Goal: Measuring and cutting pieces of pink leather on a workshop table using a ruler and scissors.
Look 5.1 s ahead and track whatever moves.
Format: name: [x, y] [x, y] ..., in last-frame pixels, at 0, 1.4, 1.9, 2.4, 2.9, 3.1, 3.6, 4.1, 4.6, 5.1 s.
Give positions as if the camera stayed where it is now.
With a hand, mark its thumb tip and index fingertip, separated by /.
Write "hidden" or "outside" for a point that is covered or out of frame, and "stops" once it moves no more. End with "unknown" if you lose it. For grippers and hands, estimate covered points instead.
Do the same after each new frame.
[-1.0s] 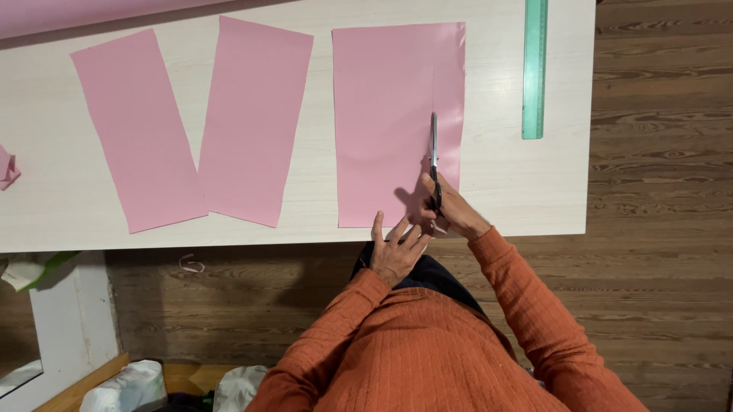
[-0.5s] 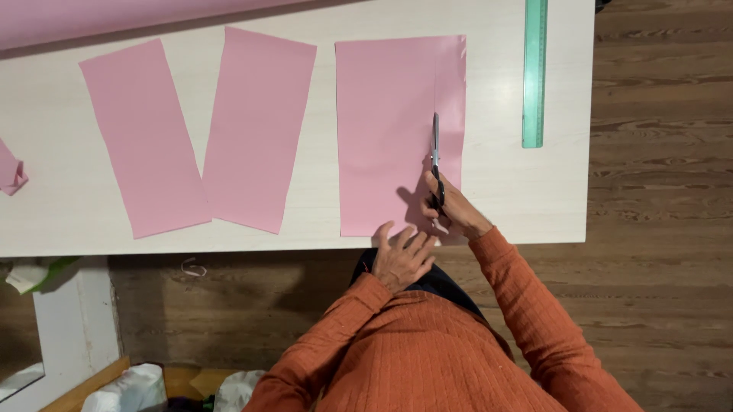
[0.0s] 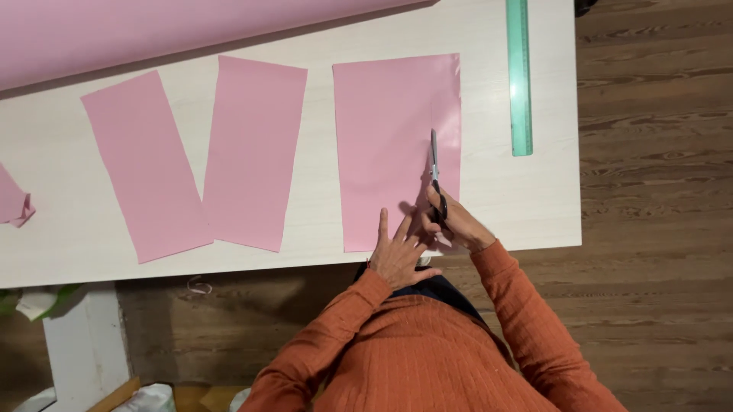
black-handled scissors: [436, 183] [430, 155] [431, 139] [429, 117] [437, 92] [448, 98] [514, 191] [515, 188] [502, 176] [520, 188]
narrow pink leather strip: hidden hidden hidden hidden [446, 178] [446, 178] [443, 156] [459, 156] [266, 149] outside
left hand: [438, 271]/[427, 237] [427, 277]/[439, 237] [425, 275]/[439, 236] [425, 276]/[440, 239] [425, 278]/[439, 240] [427, 278]/[439, 240] [443, 211]/[443, 175] [465, 196]/[461, 172] [218, 130]/[214, 128] outside
right hand: [428, 184]/[420, 193] [421, 160]/[419, 174] [423, 145]/[420, 160] [420, 121]/[419, 139] [428, 94]/[427, 115] [439, 106]/[442, 123] [485, 209]/[496, 203] [485, 198]/[506, 190] [497, 184]/[513, 183] [522, 182]/[524, 181]

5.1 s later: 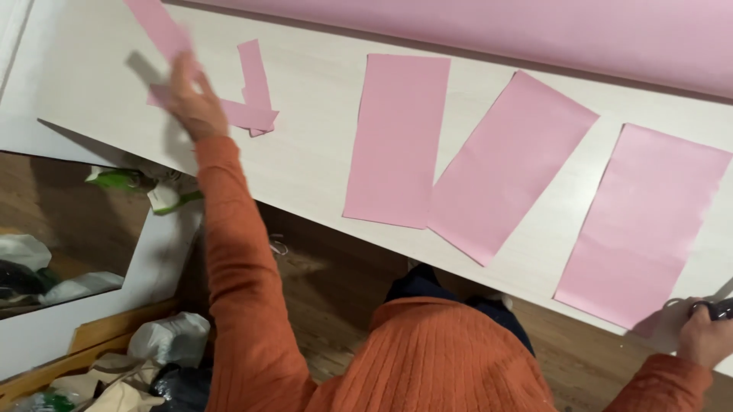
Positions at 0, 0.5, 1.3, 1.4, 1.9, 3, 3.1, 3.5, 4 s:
black-handled scissors: [719, 309] [709, 303] [711, 295] stops
pink leather panel: [644, 227] [644, 227] [644, 227] [644, 227] [644, 227] [528, 190] [519, 194] [523, 193] [513, 202]
pink leather panel: [511, 167] [511, 167] [511, 167] [507, 169] [504, 180] hidden hidden hidden hidden
pink leather panel: [397, 141] [397, 141] [397, 141] [405, 139] [453, 167] hidden hidden hidden hidden
narrow pink leather strip: [164, 32] [212, 76] [218, 87] stops
left hand: [198, 70]/[191, 53] [258, 121]/[254, 97] [397, 233]/[410, 198] [401, 233]/[408, 201] [450, 265]/[461, 252] [460, 303]/[440, 294] [445, 284]/[427, 280] [492, 219]/[482, 177] [486, 236]/[482, 193]
right hand: [702, 300]/[703, 300] [692, 302]/[707, 306] [448, 264]/[466, 233] [451, 262]/[457, 227] [474, 278]/[492, 245] [492, 262]/[484, 229] [473, 271]/[478, 236] [549, 244]/[577, 235] [542, 200]/[551, 189]

